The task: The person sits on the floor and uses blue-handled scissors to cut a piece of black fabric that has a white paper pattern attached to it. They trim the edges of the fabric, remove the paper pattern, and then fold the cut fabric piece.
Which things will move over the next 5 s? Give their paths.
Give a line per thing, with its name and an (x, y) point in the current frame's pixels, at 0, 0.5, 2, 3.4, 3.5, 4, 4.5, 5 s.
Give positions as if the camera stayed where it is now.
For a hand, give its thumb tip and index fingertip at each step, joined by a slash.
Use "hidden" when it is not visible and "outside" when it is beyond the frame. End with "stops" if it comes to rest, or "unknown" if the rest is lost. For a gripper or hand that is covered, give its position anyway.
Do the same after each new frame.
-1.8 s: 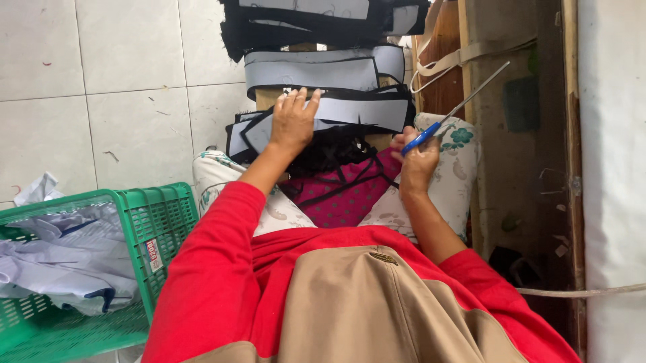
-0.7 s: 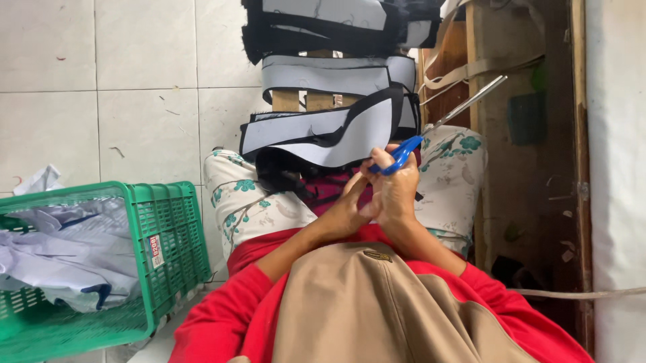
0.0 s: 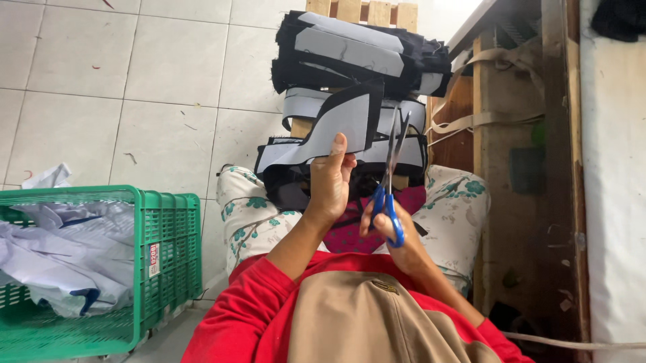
blue-handled scissors: (389, 182) (367, 196) (367, 203) (383, 191) stops
black fabric strip with white pattern: (323, 133) (325, 142) (325, 130) (331, 165) (331, 166) stops
left hand: (343, 142)/(355, 161) (345, 151)/(353, 158) (329, 136)/(333, 136) (359, 173)/(352, 163) (358, 174)/(351, 163) (361, 178)/(357, 168) (354, 183)/(353, 174) (353, 183)/(360, 186)
right hand: (376, 222)/(368, 213) (362, 235)/(352, 235) (356, 238)/(365, 248) (368, 220)/(369, 234) (365, 218)/(369, 239) (371, 220)/(369, 234) (368, 221)/(371, 237) (370, 222)/(373, 237)

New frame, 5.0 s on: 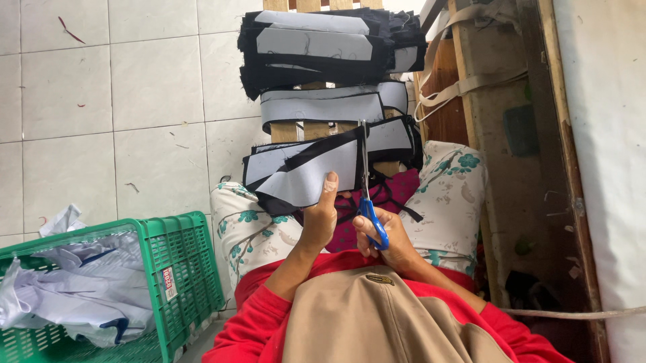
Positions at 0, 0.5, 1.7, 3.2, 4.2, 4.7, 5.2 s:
blue-handled scissors: (366, 190) (365, 188) (359, 201) (367, 201) (372, 200) (371, 202) (376, 201)
black fabric strip with white pattern: (307, 175) (298, 164) (281, 110) (304, 126) (322, 131) (321, 130) (332, 140)
left hand: (333, 184)/(341, 185) (320, 168)/(307, 157) (282, 124)/(218, 94) (313, 151)/(282, 103) (335, 166)/(314, 113) (331, 164)/(309, 112) (348, 185)/(330, 125)
right hand: (355, 222)/(361, 237) (358, 224)/(362, 234) (358, 244)/(357, 243) (364, 243)/(370, 248) (368, 244)/(372, 246) (367, 244)/(377, 252) (369, 242)/(373, 245)

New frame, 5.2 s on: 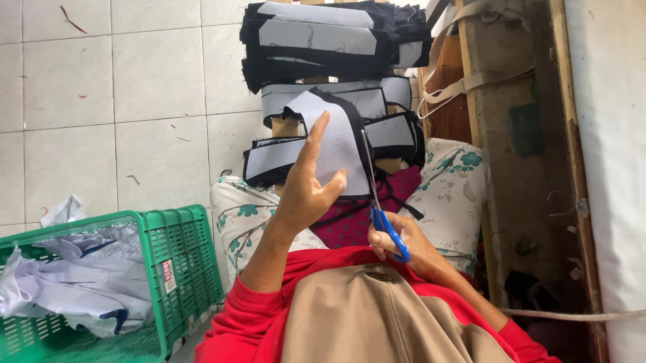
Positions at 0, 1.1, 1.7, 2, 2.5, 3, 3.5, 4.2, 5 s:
blue-handled scissors: (376, 199) (375, 202) (375, 204) (374, 204) (370, 204) (375, 206) (372, 203) (373, 212) (371, 207)
black fabric strip with white pattern: (331, 136) (341, 150) (344, 165) (345, 170) (343, 172) (347, 173) (346, 172) (343, 175) (341, 178)
left hand: (346, 182)/(329, 120) (353, 193)/(334, 129) (354, 197)/(338, 136) (354, 199)/(338, 135) (338, 167)/(337, 134) (348, 188)/(333, 127) (349, 184)/(333, 127) (338, 185)/(322, 127) (342, 190)/(325, 132)

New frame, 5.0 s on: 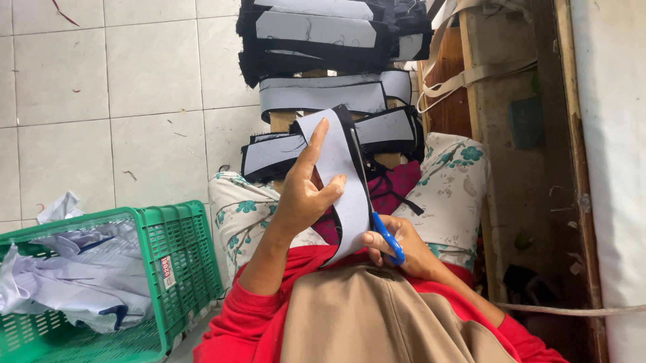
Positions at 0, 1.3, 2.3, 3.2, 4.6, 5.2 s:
black fabric strip with white pattern: (340, 173) (343, 188) (344, 192) (348, 199) (348, 209) (345, 211)
right hand: (362, 241)/(369, 249) (358, 242)/(367, 251) (356, 230)/(364, 239) (361, 228)/(366, 235) (359, 231)/(368, 240) (359, 234)/(368, 240)

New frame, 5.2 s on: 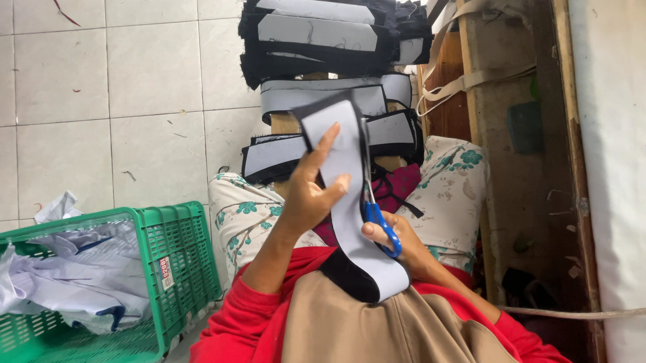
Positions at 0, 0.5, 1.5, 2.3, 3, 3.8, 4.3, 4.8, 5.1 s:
blue-handled scissors: (369, 194) (373, 193) (377, 191) (377, 190) (380, 186) (423, 120) (477, 96) (458, 111) (421, 114)
black fabric strip with white pattern: (348, 212) (352, 222) (356, 230) (357, 230) (356, 234) (355, 242) (331, 163) (335, 135) (315, 148)
left hand: (350, 184)/(337, 131) (355, 193)/(340, 134) (348, 192)/(344, 139) (349, 192)/(345, 135) (352, 199)/(351, 140) (367, 214)/(373, 155) (299, 152)/(293, 124) (370, 160)/(395, 150) (341, 163)/(336, 145)
right hand: (361, 235)/(370, 241) (358, 229)/(370, 242) (362, 228)/(376, 243) (362, 225)/(375, 238) (364, 221)/(375, 243) (393, 165)/(399, 169) (419, 135)/(426, 134) (394, 148)/(399, 148) (369, 161)/(375, 160)

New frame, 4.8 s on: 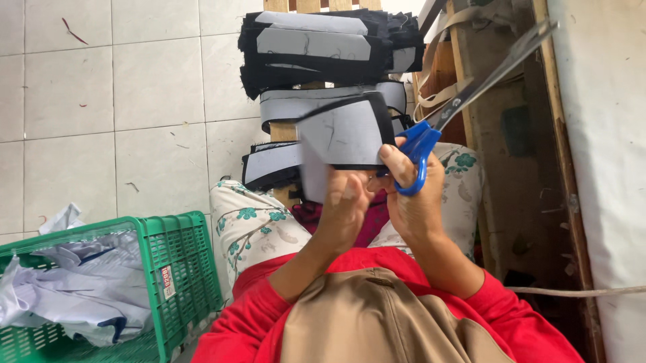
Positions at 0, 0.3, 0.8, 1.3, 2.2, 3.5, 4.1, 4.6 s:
blue-handled scissors: (445, 114) (411, 118) (366, 187) (365, 184) (372, 186) (373, 188) (374, 184) (391, 171)
black fabric strip with white pattern: (328, 139) (311, 153) (281, 120) (295, 132) (306, 148) (308, 155) (311, 158) (313, 161)
left hand: (360, 160)/(385, 151) (337, 167)/(331, 150) (316, 131)/(309, 118) (333, 143)/(323, 126) (357, 160)/(340, 144) (358, 165)/(347, 149) (365, 175)/(355, 156) (370, 180)/(359, 161)
right hand: (386, 151)/(391, 151) (363, 164)/(369, 163) (366, 237)/(364, 229) (361, 230)/(365, 231) (364, 228)/(369, 236) (362, 224)/(377, 241) (363, 222)/(374, 237) (376, 206)/(377, 219)

